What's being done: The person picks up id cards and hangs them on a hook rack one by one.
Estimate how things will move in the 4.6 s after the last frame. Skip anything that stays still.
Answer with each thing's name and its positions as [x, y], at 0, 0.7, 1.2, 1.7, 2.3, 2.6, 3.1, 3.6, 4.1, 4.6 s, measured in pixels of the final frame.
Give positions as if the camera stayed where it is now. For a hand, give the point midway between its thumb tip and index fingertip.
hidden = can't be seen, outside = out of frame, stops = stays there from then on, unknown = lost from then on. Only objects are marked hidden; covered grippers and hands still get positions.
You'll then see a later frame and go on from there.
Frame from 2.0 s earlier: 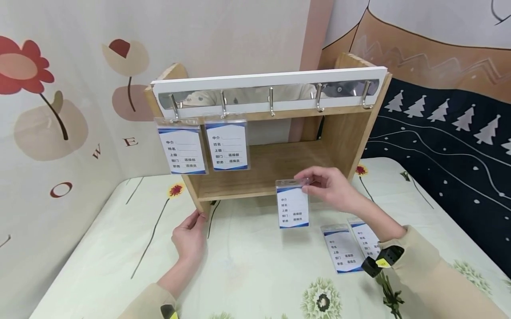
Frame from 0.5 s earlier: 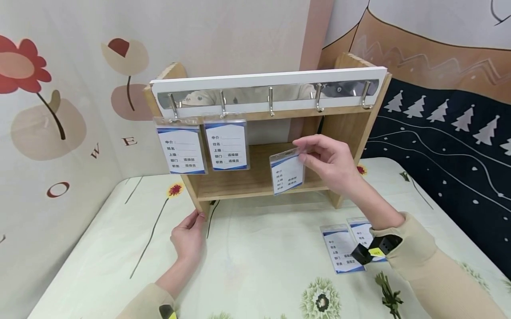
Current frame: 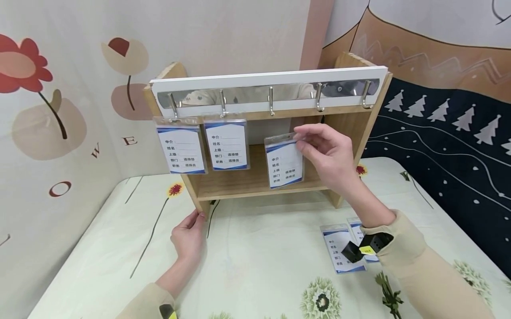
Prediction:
blue and white ID card in clear sleeve: [284, 161] [276, 149] [272, 146] [272, 146] [269, 142] [270, 139] stops
right hand: [291, 137] [282, 122] [278, 114] [277, 117] [276, 117] [280, 121] [298, 138] [312, 165] [322, 189] [334, 209]

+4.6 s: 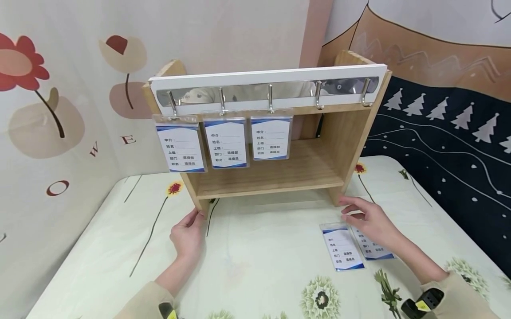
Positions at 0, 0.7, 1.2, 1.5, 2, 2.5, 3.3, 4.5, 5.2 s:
blue and white ID card in clear sleeve: [342, 247] [342, 247] [342, 247] [343, 247] [343, 247] [343, 247] [340, 241] [330, 217] [324, 205]
right hand: [334, 207] [336, 224] [334, 229] [333, 229] [332, 231] [332, 229] [331, 219] [329, 198] [329, 185]

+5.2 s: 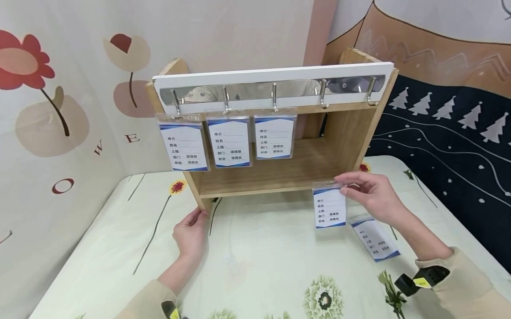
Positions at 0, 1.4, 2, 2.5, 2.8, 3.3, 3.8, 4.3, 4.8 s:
blue and white ID card in clear sleeve: [330, 206] [328, 172] [326, 153] [325, 142] [323, 134] [324, 139] [321, 138] [314, 134] [319, 134]
right hand: [332, 185] [336, 151] [336, 130] [336, 116] [335, 109] [332, 107] [327, 107] [331, 117] [345, 136]

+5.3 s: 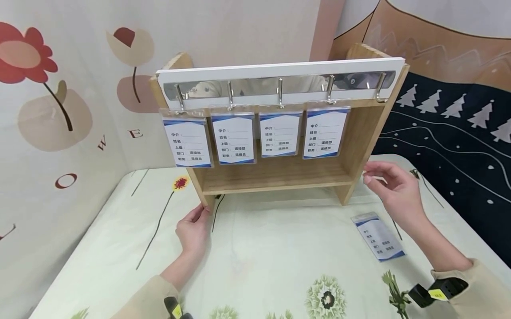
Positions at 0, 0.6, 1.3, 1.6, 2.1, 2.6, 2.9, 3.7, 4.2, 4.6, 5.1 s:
blue and white ID card in clear sleeve: [378, 237] [378, 237] [378, 237] [378, 237] [380, 239] [381, 240] [381, 241] [382, 241] [376, 239] [372, 235] [366, 231]
right hand: [358, 172] [362, 201] [370, 214] [368, 215] [364, 218] [365, 220] [364, 221] [365, 221] [362, 218] [360, 214] [356, 210]

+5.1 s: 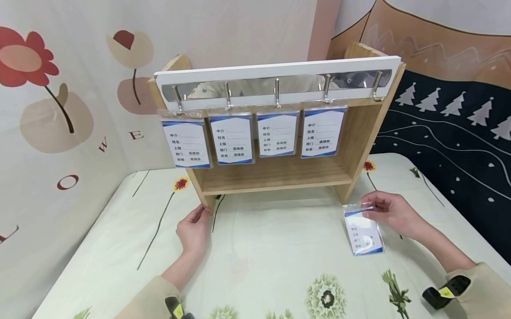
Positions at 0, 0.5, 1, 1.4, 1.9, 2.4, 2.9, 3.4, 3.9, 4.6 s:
blue and white ID card in clear sleeve: [363, 229] [361, 227] [360, 221] [361, 212] [363, 203] [367, 177] [373, 160] [374, 140] [374, 131] [375, 134]
right hand: [356, 209] [356, 207] [358, 201] [360, 192] [364, 184] [373, 158] [384, 140] [393, 116] [390, 102] [386, 104]

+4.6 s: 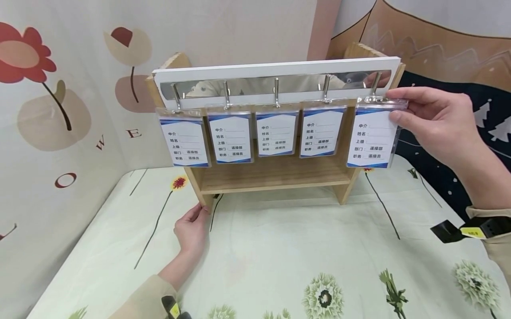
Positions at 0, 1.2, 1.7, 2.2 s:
blue and white ID card in clear sleeve: [374, 135] [363, 130] stops
right hand: [385, 104] [381, 105] [391, 125] [379, 187]

